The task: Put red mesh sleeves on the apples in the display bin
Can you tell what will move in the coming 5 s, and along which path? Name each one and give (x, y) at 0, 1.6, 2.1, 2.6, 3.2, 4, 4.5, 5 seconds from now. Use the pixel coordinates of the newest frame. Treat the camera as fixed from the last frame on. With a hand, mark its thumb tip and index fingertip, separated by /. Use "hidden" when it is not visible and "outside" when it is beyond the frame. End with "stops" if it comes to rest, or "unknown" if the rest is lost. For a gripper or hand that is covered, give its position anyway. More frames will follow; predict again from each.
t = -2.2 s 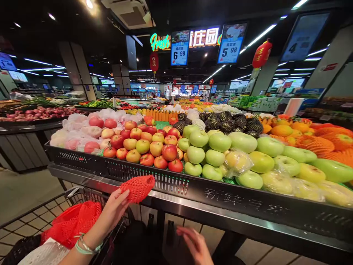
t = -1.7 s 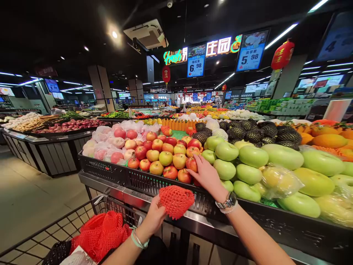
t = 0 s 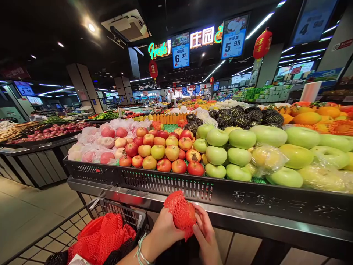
red apple: (186, 216) (186, 212) (174, 126) (172, 128) (171, 131) stops
red mesh sleeve: (180, 212) (186, 214) (174, 124) (172, 127) (171, 130) stops
yellow-orange apple: (172, 153) (172, 153) (172, 153) (172, 153) (172, 153) (172, 153) (172, 152) (182, 179)
red mesh sleeve: hidden hidden hidden hidden (130, 185) (172, 201) (167, 201) (161, 200)
left hand: (190, 229)/(191, 210) (197, 245)/(177, 191) (120, 183)/(127, 178) unknown
right hand: (194, 222)/(194, 205) (193, 230)/(183, 200) (168, 127)/(179, 119) unknown

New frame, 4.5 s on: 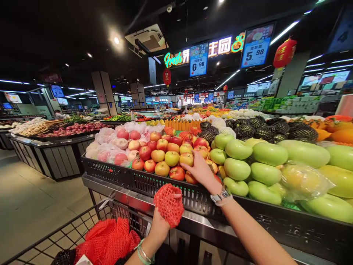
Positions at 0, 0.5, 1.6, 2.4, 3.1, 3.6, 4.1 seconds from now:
yellow-orange apple: (186, 160) (200, 191) (208, 217) (193, 226) (192, 134) stops
red mesh sleeve: (180, 212) (174, 211) (207, 213) (193, 226) (192, 133) (195, 133) (195, 133)
right hand: (182, 164)/(190, 152) (201, 195)/(200, 174) (206, 220)/(211, 204) (184, 244)/(187, 204) (195, 135)/(190, 130) (184, 147)/(183, 143) (179, 170)/(178, 171)

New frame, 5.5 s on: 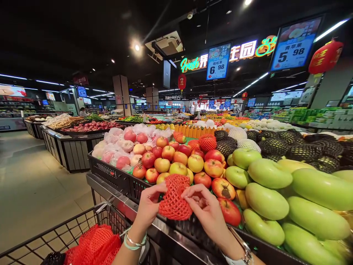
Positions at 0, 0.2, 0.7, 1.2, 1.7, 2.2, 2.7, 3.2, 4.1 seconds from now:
yellow-green apple: (178, 169) (178, 169) (177, 172) (179, 162) (170, 179) (166, 186) (162, 180) (156, 178) (197, 149)
red mesh sleeve: (175, 197) (175, 196) (159, 182) (163, 184) (164, 186) (163, 186) (162, 181) (156, 180) (195, 148)
left hand: (175, 201)/(172, 196) (178, 199)/(183, 199) (165, 186)/(162, 172) (169, 191)/(166, 172) (174, 195)/(166, 173) (171, 190)/(159, 177) (170, 190)/(156, 172) (165, 186)/(151, 169) (150, 180)/(154, 177)
right hand: (185, 197)/(186, 197) (180, 199)/(178, 199) (174, 173)/(178, 158) (179, 170)/(182, 157) (169, 190)/(165, 167) (170, 194)/(163, 171) (168, 188)/(168, 169) (171, 179)/(174, 178) (191, 149)/(206, 139)

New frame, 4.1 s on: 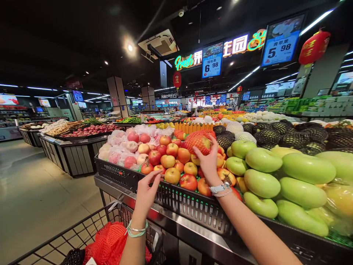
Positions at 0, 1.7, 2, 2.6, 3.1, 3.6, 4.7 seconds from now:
red mesh sleeve: hidden (132, 209) (172, 191) (169, 173) (175, 169) (173, 181) (174, 178)
left hand: (160, 174)/(163, 172) (139, 195)/(136, 197) (169, 184)/(174, 180) (164, 176)/(155, 170) (159, 177)/(167, 165) (181, 186)/(181, 183) (180, 178)/(177, 166)
right hand: (195, 144)/(207, 134) (183, 172)/(184, 176) (178, 186)/(171, 181) (182, 173)/(178, 157) (178, 178)/(172, 171) (180, 188)/(170, 169) (193, 153)/(197, 145)

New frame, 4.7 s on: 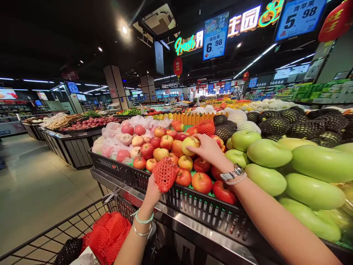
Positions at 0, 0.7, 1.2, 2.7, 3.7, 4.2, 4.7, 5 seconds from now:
yellow apple: (190, 146) (164, 179) (160, 169) (165, 165) hidden hidden hidden hidden
red mesh sleeve: (165, 174) (166, 176) (159, 169) (165, 167) hidden hidden hidden hidden
left hand: (170, 174)/(169, 161) (175, 184)/(163, 166) (170, 175)/(154, 163) (177, 169)/(155, 153) unknown
right hand: (188, 147)/(192, 138) (170, 171)/(164, 164) (169, 181)/(174, 173) (176, 155)/(165, 149) (209, 122)/(200, 126) (208, 123)/(200, 129) (206, 126)/(199, 130) (183, 154)/(177, 152)

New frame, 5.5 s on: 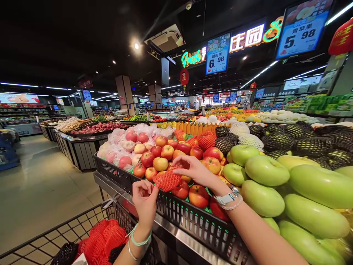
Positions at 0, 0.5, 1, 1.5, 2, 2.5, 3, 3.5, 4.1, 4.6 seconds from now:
red-yellow apple: (211, 165) (211, 165) (203, 161) (195, 158) (168, 180) (164, 184) (167, 179) (163, 183) (162, 185) (162, 188)
red mesh sleeve: (168, 180) (163, 182) (164, 185) (171, 193) (162, 188) (161, 187) (164, 182) (160, 185) (163, 188) (164, 190)
left hand: (158, 185)/(149, 189) (166, 189)/(168, 180) (164, 189)/(166, 184) (174, 199)/(172, 187) (170, 194)/(163, 175) (168, 191)/(161, 180) (152, 188)/(156, 182) (154, 186)/(161, 169) (155, 179)/(162, 173) (159, 185)/(162, 176)
right hand: (171, 173)/(171, 168) (166, 181)/(167, 168) (191, 168)/(189, 164) (193, 162)/(196, 152) (168, 186)/(167, 170) (168, 178)/(162, 169) (166, 175)/(164, 168) (162, 188)/(159, 168) (164, 183)/(170, 175) (168, 175)/(165, 176)

